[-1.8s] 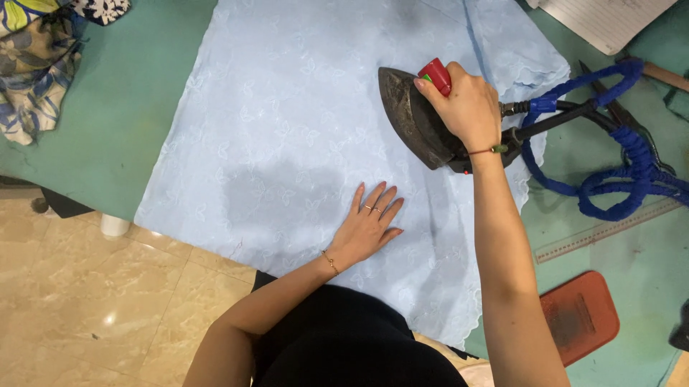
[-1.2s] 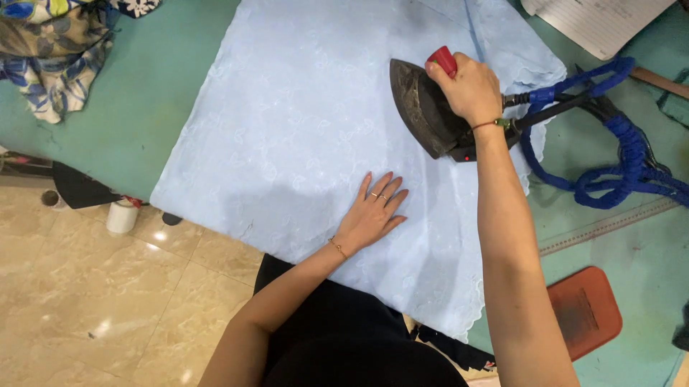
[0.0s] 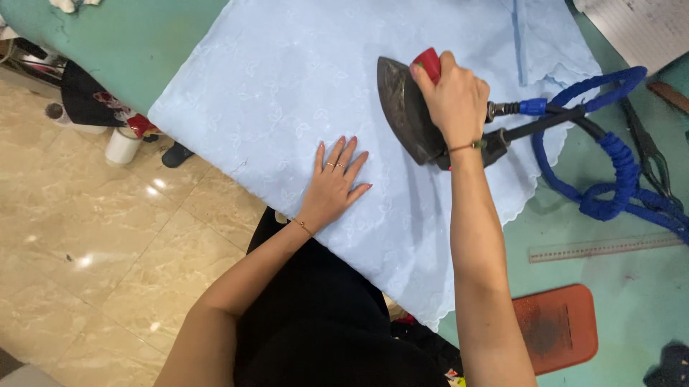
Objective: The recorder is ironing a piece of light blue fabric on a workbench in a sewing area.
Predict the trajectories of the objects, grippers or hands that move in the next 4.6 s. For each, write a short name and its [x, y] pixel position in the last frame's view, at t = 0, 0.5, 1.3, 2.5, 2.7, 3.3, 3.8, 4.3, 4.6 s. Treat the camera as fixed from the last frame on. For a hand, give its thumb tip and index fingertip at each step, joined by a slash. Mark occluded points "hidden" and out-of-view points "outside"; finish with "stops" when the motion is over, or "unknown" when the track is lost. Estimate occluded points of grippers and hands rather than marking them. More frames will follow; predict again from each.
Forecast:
steam iron with red handle: [428, 111] [424, 98] [435, 102] [443, 59] [435, 73] [407, 125] [403, 49] [401, 45] [402, 41]
left hand: [371, 187]/[364, 154] [372, 186]/[366, 155] [497, 155]/[489, 147] [364, 147]/[358, 110] [364, 145]/[357, 109] [321, 125]/[307, 85] [311, 120]/[299, 81] stops
right hand: [413, 68]/[440, 75] [409, 50]/[437, 61] [428, 68]/[461, 79] [437, 1]/[463, 14] [430, 18]/[456, 32] [396, 89]/[423, 105] outside/[427, 9] outside/[426, 2] outside

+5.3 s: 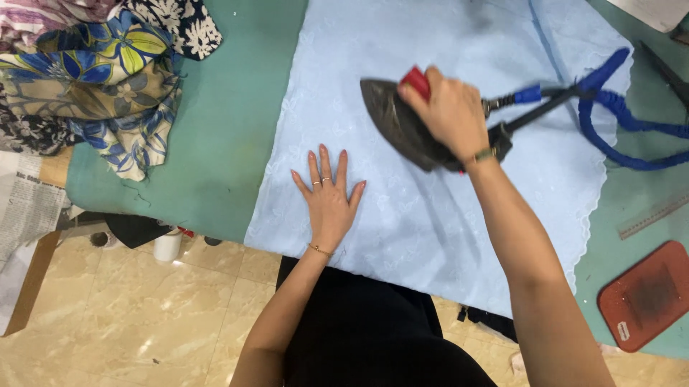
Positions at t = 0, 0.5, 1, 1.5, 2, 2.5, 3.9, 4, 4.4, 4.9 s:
steam iron with red handle: [422, 125] [404, 107] [399, 99] [402, 81] [394, 141] [374, 138] [371, 113] [372, 100] [370, 81] [371, 77]
left hand: [364, 183]/[343, 153] [365, 182]/[344, 152] [364, 182]/[342, 153] [365, 182]/[342, 152] [353, 226]/[352, 210] [292, 370]/[289, 369] [301, 357]/[299, 347] [315, 320]/[309, 309] [356, 234]/[336, 206] [354, 228]/[333, 202]
right hand: [400, 86]/[428, 88] [381, 67]/[410, 70] [375, 58]/[405, 62] [377, 36]/[408, 35] [364, 112]/[397, 106] [346, 104]/[375, 106] [341, 71]/[372, 70] [343, 55]/[376, 55] [342, 28]/[370, 31] [345, 28]/[367, 16]

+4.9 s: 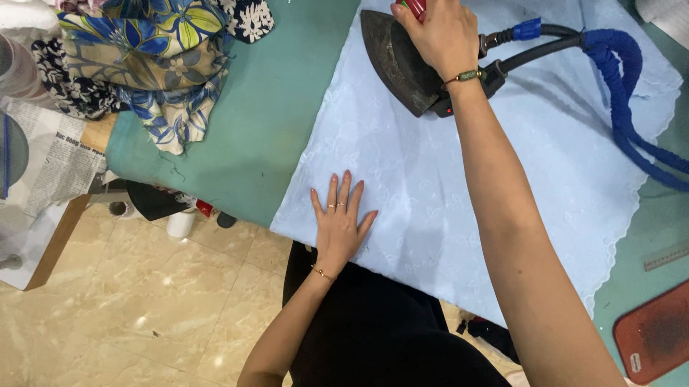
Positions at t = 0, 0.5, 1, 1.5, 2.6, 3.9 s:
steam iron with red handle: [417, 62] [420, 142] [441, 167] hidden [557, 235] [534, 246]
left hand: [376, 212]/[359, 183] [374, 215]/[357, 185] [372, 219]/[356, 188] [369, 220]/[353, 192] [427, 254]/[425, 218] [407, 200]/[388, 170]
right hand: [398, 10]/[422, 1] [390, 110]/[420, 108] [413, 144]/[441, 143] unknown

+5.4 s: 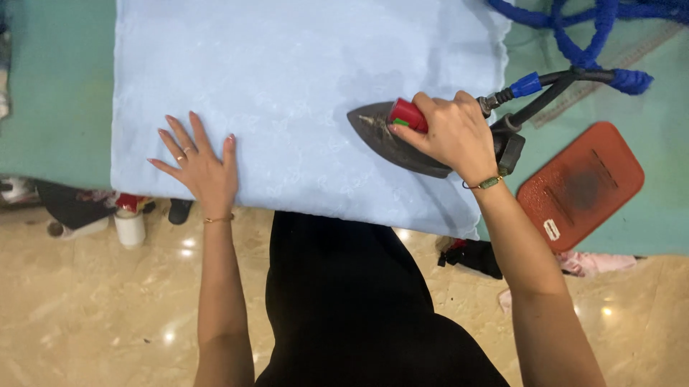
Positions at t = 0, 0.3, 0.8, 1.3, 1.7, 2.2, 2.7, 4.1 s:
steam iron with red handle: [424, 138] [394, 126] [389, 123] [395, 125] [456, 175] [600, 182] [565, 142] [565, 142]
light blue embroidered fabric: [301, 91] [301, 91] [301, 91] [301, 91] [301, 91] [301, 91] [301, 91] [261, 67]
left hand: [237, 137]/[195, 114] [225, 140]/[183, 121] [227, 139]/[185, 120] [227, 136]/[185, 117] [233, 134]/[192, 113] [234, 135]/[194, 116] [230, 139]/[183, 122] [85, 120]/[89, 111]
right hand: [392, 129]/[422, 117] [365, 104]/[398, 94] [357, 101]/[392, 89] [362, 117]/[390, 92] [418, 181]/[422, 157] [567, 181]/[580, 154] [523, 195]/[555, 163] [446, 130]/[448, 122]

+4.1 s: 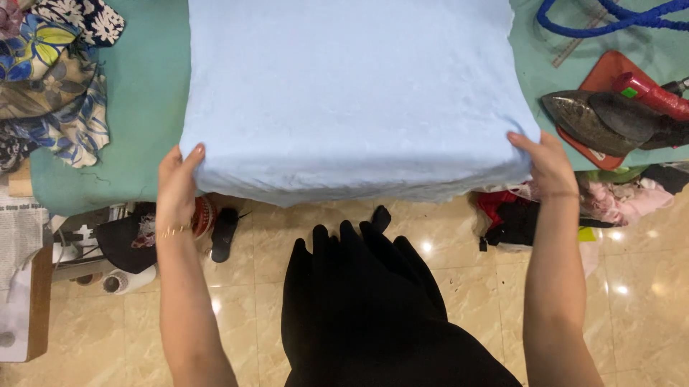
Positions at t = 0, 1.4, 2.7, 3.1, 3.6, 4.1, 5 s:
steam iron with red handle: [608, 116] [608, 116] [608, 116] [608, 116] [639, 186] [590, 124] [541, 65]
light blue embroidered fabric: [353, 91] [363, 108] [389, 101] [380, 84] stops
left hand: [203, 149]/[204, 142] [313, 158]/[291, 139] [285, 21]/outside [351, 115]/[339, 78] [402, 174]/[402, 140] [401, 176]/[398, 143] [392, 163]/[390, 135]
right hand: [510, 138]/[509, 132] [462, 209]/[460, 210] [504, 34]/[510, 28] [551, 117]/[576, 91] [638, 204]/[654, 196] [541, 139]/[570, 119] [507, 73]/[524, 87]

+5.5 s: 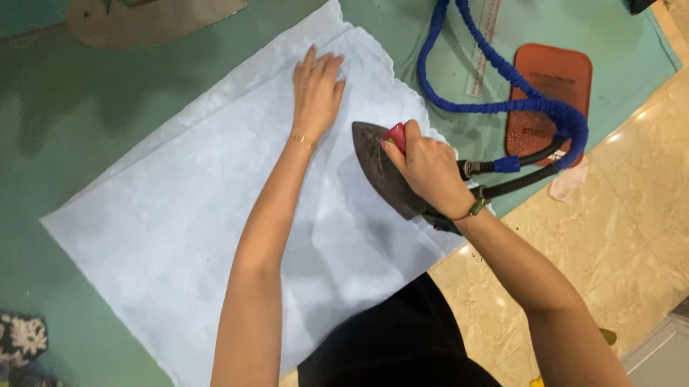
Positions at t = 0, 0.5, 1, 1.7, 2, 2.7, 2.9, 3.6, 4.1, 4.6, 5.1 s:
steam iron with red handle: [404, 172] [401, 132] [400, 91] [396, 116] [397, 130] [399, 130] [392, 122] [399, 123] [417, 175] [374, 155] [366, 135]
light blue embroidered fabric: [253, 215] [262, 203] [257, 202] [273, 222] stops
left hand: [342, 83]/[339, 59] [372, 45]/[368, 39] [355, 33]/[353, 21] [358, 233]/[333, 202] [362, 231]/[337, 201] [371, 221]/[347, 196] [378, 222]/[349, 197] [376, 220]/[346, 199] [377, 217]/[346, 198] [370, 219]/[343, 198] [301, 235]/[264, 228]
right hand: [385, 143]/[411, 139] [386, 113]/[415, 113] [389, 56]/[418, 60] [385, 71]/[412, 73] [381, 88]/[409, 86] [379, 77]/[406, 77] [372, 67]/[400, 64] [381, 69]/[405, 66] [391, 128]/[416, 120] [351, 101]/[375, 98] [346, 79]/[372, 75]

